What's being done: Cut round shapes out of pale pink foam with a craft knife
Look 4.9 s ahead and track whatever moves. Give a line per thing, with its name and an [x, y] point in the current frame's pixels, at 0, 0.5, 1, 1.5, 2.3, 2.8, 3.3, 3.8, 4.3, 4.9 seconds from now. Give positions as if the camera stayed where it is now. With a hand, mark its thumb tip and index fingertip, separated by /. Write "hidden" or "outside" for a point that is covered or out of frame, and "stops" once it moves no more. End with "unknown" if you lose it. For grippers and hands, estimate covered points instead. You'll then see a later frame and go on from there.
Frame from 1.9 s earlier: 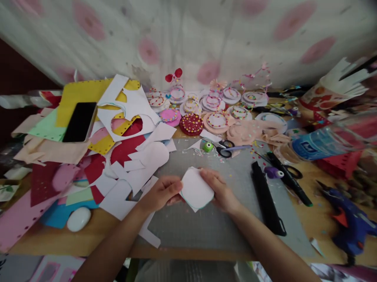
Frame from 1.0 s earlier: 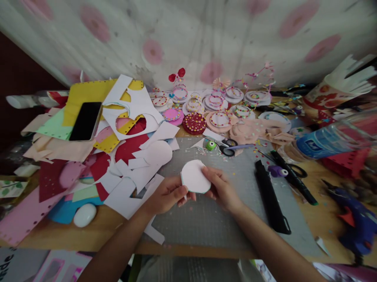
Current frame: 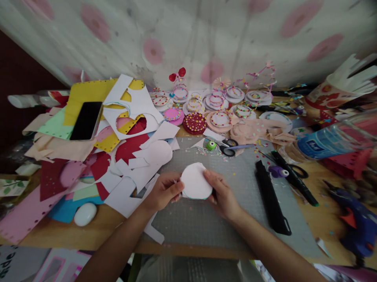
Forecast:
rough-edged pale pink foam disc: [196, 181] [197, 170] [190, 185] [189, 191] [207, 157] [199, 178] [202, 170] [195, 179] [183, 180] [185, 184]
smooth pale pink foam disc: [159, 153] [159, 153] [159, 153] [159, 153] [156, 148] [183, 178] [165, 165] [162, 165] stops
black craft knife: [272, 199] [272, 199] [272, 199] [272, 199] [272, 199] [272, 199] [272, 199] [267, 190] [265, 166] [208, 198]
left hand: [182, 184]/[182, 193] [175, 163]/[179, 164] [182, 174]/[187, 184] [176, 171]/[187, 188] [164, 161]/[154, 137] [201, 201]/[192, 157] [171, 185]/[163, 151] [195, 174]/[196, 170] [187, 156]/[183, 171] [186, 167]/[183, 179]
right hand: [204, 170]/[204, 187] [205, 174]/[198, 175] [208, 176]/[208, 194] [202, 180]/[205, 192] [219, 160]/[219, 168] [210, 169]/[215, 177] [217, 163]/[218, 172] [248, 192]/[258, 182] [252, 175]/[261, 171] [203, 207]/[206, 195]

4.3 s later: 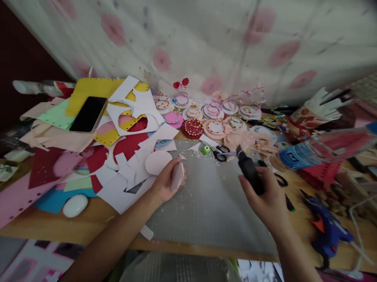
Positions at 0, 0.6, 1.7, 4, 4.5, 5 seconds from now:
rough-edged pale pink foam disc: [177, 177] [179, 182] [178, 186] hidden [193, 169] [181, 165]
black craft knife: [251, 172] [199, 198] [199, 197] [213, 171] [216, 175] [201, 184]
left hand: [183, 156]/[179, 169] [181, 167]/[177, 177] [187, 168]/[178, 182] unknown
right hand: [240, 177]/[247, 174] [194, 203]/[198, 194] [195, 203]/[199, 194] [206, 172]/[211, 182] [200, 175]/[203, 177] [198, 186]/[204, 187]

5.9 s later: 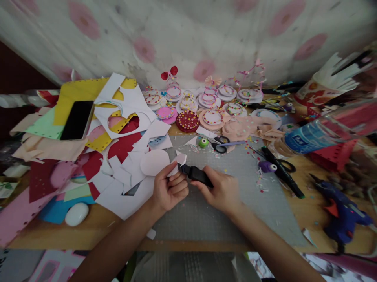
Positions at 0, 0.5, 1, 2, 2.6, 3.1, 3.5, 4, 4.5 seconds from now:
rough-edged pale pink foam disc: [177, 164] [173, 164] [174, 168] [190, 185] [178, 169] [177, 169] [179, 176] [176, 174] [184, 181]
black craft knife: [199, 175] [197, 171] [203, 171] [216, 173] [203, 182] [201, 177] [216, 158] [205, 178] [215, 171]
left hand: [175, 164]/[167, 182] [175, 162]/[167, 179] [178, 168]/[165, 186] [194, 185]/[197, 189] [182, 163]/[169, 188] [179, 164]/[169, 185] [185, 176]/[174, 199] [183, 174]/[172, 196] [192, 183]/[190, 186]
right hand: [192, 182]/[204, 181] [193, 172]/[202, 175] [197, 176]/[204, 180] [205, 172]/[207, 181] [194, 189]/[203, 184] [191, 183]/[202, 182] [211, 162]/[212, 166] [199, 181]/[207, 179] [199, 178]/[201, 176]

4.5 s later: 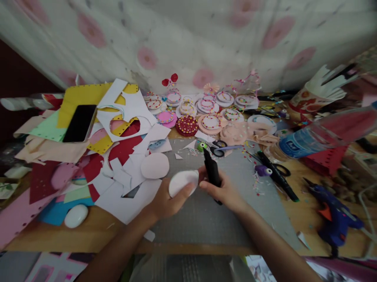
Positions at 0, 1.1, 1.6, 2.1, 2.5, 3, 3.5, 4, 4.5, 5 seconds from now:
rough-edged pale pink foam disc: [183, 183] [174, 210] [174, 211] [175, 208] [181, 204] [179, 210] [179, 211] [179, 212] [183, 211] [179, 206]
black craft knife: [213, 174] [200, 208] [203, 211] [212, 195] [198, 220] [206, 212] [209, 209] [211, 202] [200, 198] [201, 216]
left hand: [191, 186]/[189, 189] [176, 210]/[177, 216] [177, 211]/[176, 217] [177, 209]/[178, 218] [179, 214]/[175, 222] [181, 211]/[172, 223] [181, 212]/[171, 225] [180, 214]/[170, 228] [182, 215]/[180, 222] [179, 208]/[178, 215]
right hand: [198, 181]/[200, 178] [203, 221]/[197, 201] [206, 220]/[198, 200] [212, 203]/[207, 187] [202, 228]/[194, 207] [209, 222]/[201, 205] [210, 219]/[203, 203] [214, 211]/[209, 197] [189, 206]/[189, 200] [200, 222]/[199, 211]

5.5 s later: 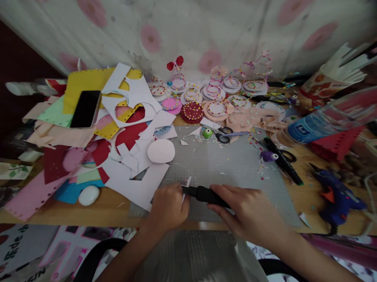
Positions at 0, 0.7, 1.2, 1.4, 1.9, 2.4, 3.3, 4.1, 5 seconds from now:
rough-edged pale pink foam disc: [186, 189] [187, 188] [186, 187] [185, 187] [190, 239] [189, 241] [185, 207] [193, 183] [195, 183]
black craft knife: [208, 196] [211, 191] [220, 190] [226, 189] [202, 206] [208, 200] [214, 198] [219, 196] [218, 198]
left hand: [184, 194]/[184, 196] [186, 189]/[186, 194] [189, 188]/[186, 195] [188, 189]/[185, 198] [195, 231]/[186, 226] [193, 226]/[188, 231] [189, 192]/[189, 197] [198, 192]/[196, 172] [198, 193]/[194, 173]
right hand: [211, 205]/[210, 194] [211, 198]/[210, 187] [222, 200]/[222, 189] [223, 194]/[223, 190] [193, 214]/[199, 217] [200, 204]/[209, 221] [201, 194]/[201, 196] [224, 206]/[216, 179] [226, 210]/[213, 181]

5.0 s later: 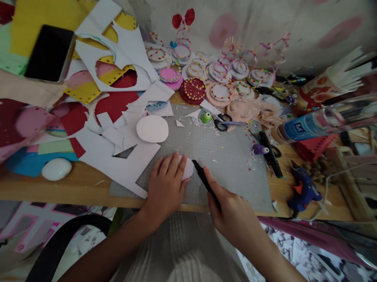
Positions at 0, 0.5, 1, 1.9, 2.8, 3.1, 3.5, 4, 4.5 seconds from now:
rough-edged pale pink foam disc: [186, 168] [186, 168] [187, 169] [187, 170] [188, 170] [189, 170] [187, 170] [195, 225] [205, 244]
black craft knife: [207, 183] [208, 187] [205, 180] [205, 188] [207, 197] [207, 198] [237, 178] [244, 167] [244, 167]
left hand: [187, 177]/[186, 157] [189, 178]/[186, 157] [189, 179]/[187, 159] [188, 179]/[186, 159] [188, 180]/[187, 159] [188, 179]/[186, 159] [191, 180]/[187, 159] [195, 233]/[207, 196] [220, 263]/[205, 206]
right hand: [213, 195]/[205, 167] [214, 198]/[206, 169] [216, 202]/[205, 169] [212, 205]/[205, 172] [214, 211]/[207, 177] [211, 212]/[206, 179] [230, 185]/[233, 161] [211, 206]/[215, 227] [218, 209]/[215, 234]

